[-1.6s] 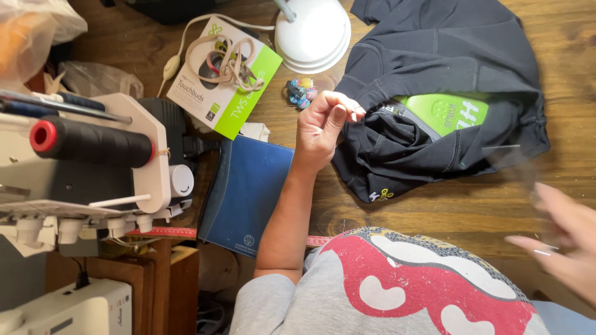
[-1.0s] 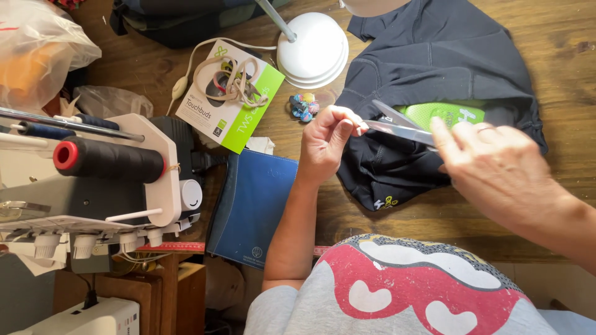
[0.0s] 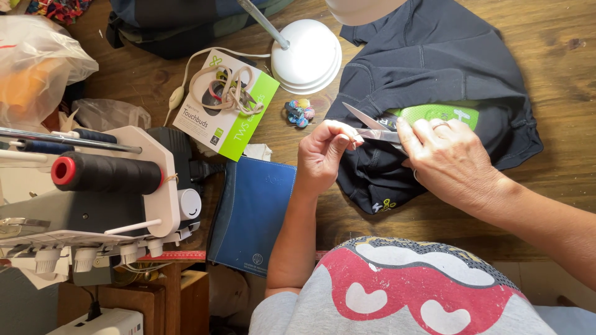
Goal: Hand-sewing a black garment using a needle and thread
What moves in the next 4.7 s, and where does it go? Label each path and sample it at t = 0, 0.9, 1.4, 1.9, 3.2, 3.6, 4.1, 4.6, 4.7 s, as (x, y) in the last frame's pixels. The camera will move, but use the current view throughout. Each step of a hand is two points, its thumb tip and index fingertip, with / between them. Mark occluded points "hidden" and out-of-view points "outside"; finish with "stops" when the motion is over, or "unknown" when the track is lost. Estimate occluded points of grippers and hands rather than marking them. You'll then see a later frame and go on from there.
metal scissors: (393, 136) (455, 90) (508, 114) outside stops
sewing needle with thread: (360, 141) (349, 145) hidden hidden (402, 181) (413, 185) (411, 181) (411, 188) (411, 187)
left hand: (345, 136)/(351, 140) (333, 140)/(341, 145) (340, 144)/(351, 156) (336, 157)/(347, 165) (405, 200)/(406, 211) (408, 197)/(406, 169) (402, 179)/(390, 189) stops
right hand: (408, 165)/(403, 123) (457, 144)/(479, 106) unknown

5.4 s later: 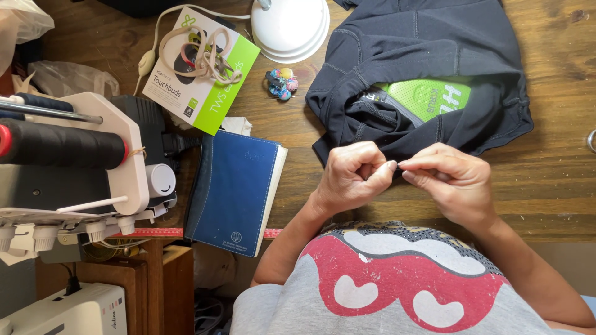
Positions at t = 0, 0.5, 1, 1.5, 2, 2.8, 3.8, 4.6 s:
sewing needle with thread: (398, 165) (407, 159) (425, 156) (418, 157) (425, 157) hidden (405, 130) (410, 107)
left hand: (393, 163)/(375, 176) (381, 152)/(364, 167) (379, 156)/(361, 172) (424, 174)/(421, 131) (400, 152)/(400, 159) (374, 161)/(369, 143) (343, 120)/(306, 108) (360, 104)/(368, 97)
right hand: (405, 172)/(406, 163) (417, 163)/(416, 163) (435, 156)/(434, 158) (423, 161)/(423, 160) (441, 157)/(440, 157) (456, 157)/(462, 127) (412, 124)/(415, 126) (406, 111)/(423, 91)

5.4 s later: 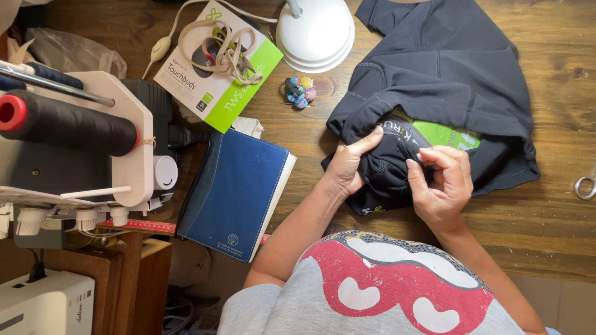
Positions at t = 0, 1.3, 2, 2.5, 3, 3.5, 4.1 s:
sewing needle with thread: (417, 154) (405, 151) (397, 139) (419, 131) (422, 135) (489, 136) (393, 142)
left hand: (385, 130)/(382, 120) (397, 133)/(392, 120) (394, 139)/(384, 123) (384, 142)/(379, 122) stops
right hand: (412, 157)/(426, 150) (418, 151)/(421, 142) (405, 140)/(406, 136) (429, 122)/(432, 122) (425, 135)/(430, 135) (495, 136)/(500, 141) (401, 144)/(402, 142)

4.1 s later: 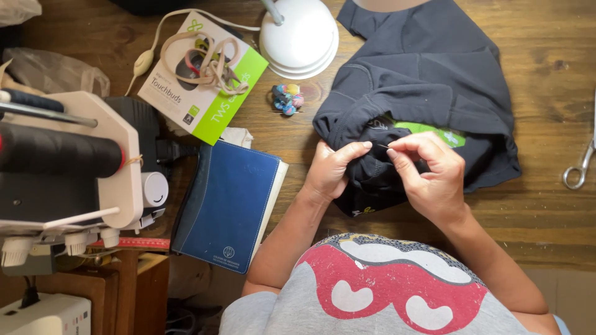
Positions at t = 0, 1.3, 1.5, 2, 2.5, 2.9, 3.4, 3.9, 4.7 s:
left hand: (372, 144)/(363, 125) (371, 145)/(370, 132) (370, 145)/(369, 133) (371, 145)/(370, 131) stops
right hand: (392, 147)/(393, 145) (406, 137)/(399, 137) (408, 138)/(399, 137) (408, 142)/(399, 140) (398, 150)/(398, 149) (394, 152)/(405, 147) (397, 146)/(400, 144) (394, 149)/(400, 144) (392, 142)/(388, 135)

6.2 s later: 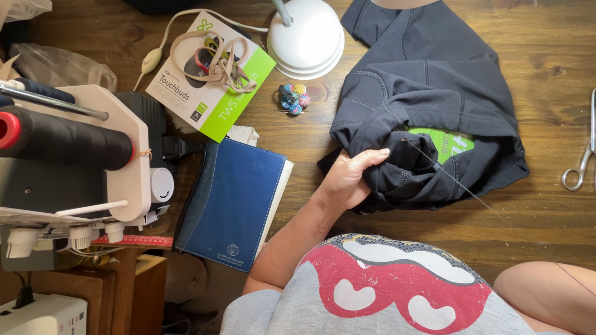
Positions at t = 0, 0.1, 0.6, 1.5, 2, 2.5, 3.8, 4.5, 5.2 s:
sewing needle with thread: (466, 190) (454, 182) (400, 147) (399, 145) (398, 146) (399, 146) (400, 145) (401, 143) (402, 133)
left hand: (390, 149)/(390, 133) (389, 149)/(390, 134) (385, 153)/(388, 139) (386, 157)/(388, 142) (387, 157)/(391, 143) (390, 157)/(395, 144) (392, 159)/(397, 146) (390, 158)/(396, 144) (390, 159)/(402, 140)
right hand: (543, 212)/(532, 209) (499, 194)/(492, 192) (399, 153)/(401, 151) (398, 149)/(402, 149) (399, 148)/(403, 148) (397, 147)/(401, 146) (397, 147)/(402, 146) (400, 145)/(407, 142) (403, 146)/(412, 131)

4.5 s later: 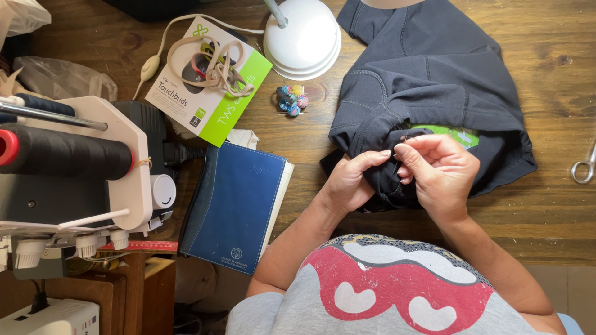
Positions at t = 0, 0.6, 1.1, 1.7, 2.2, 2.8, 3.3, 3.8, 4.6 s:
sewing needle with thread: (401, 141) (402, 132) (530, 55) (435, 103) (401, 135) stops
right hand: (400, 144)/(408, 141) (403, 145)/(411, 129) (579, 10)/(564, 29) (462, 84)/(451, 97) (424, 120)/(408, 135) (424, 116)/(407, 133) (425, 118)/(406, 133) stops

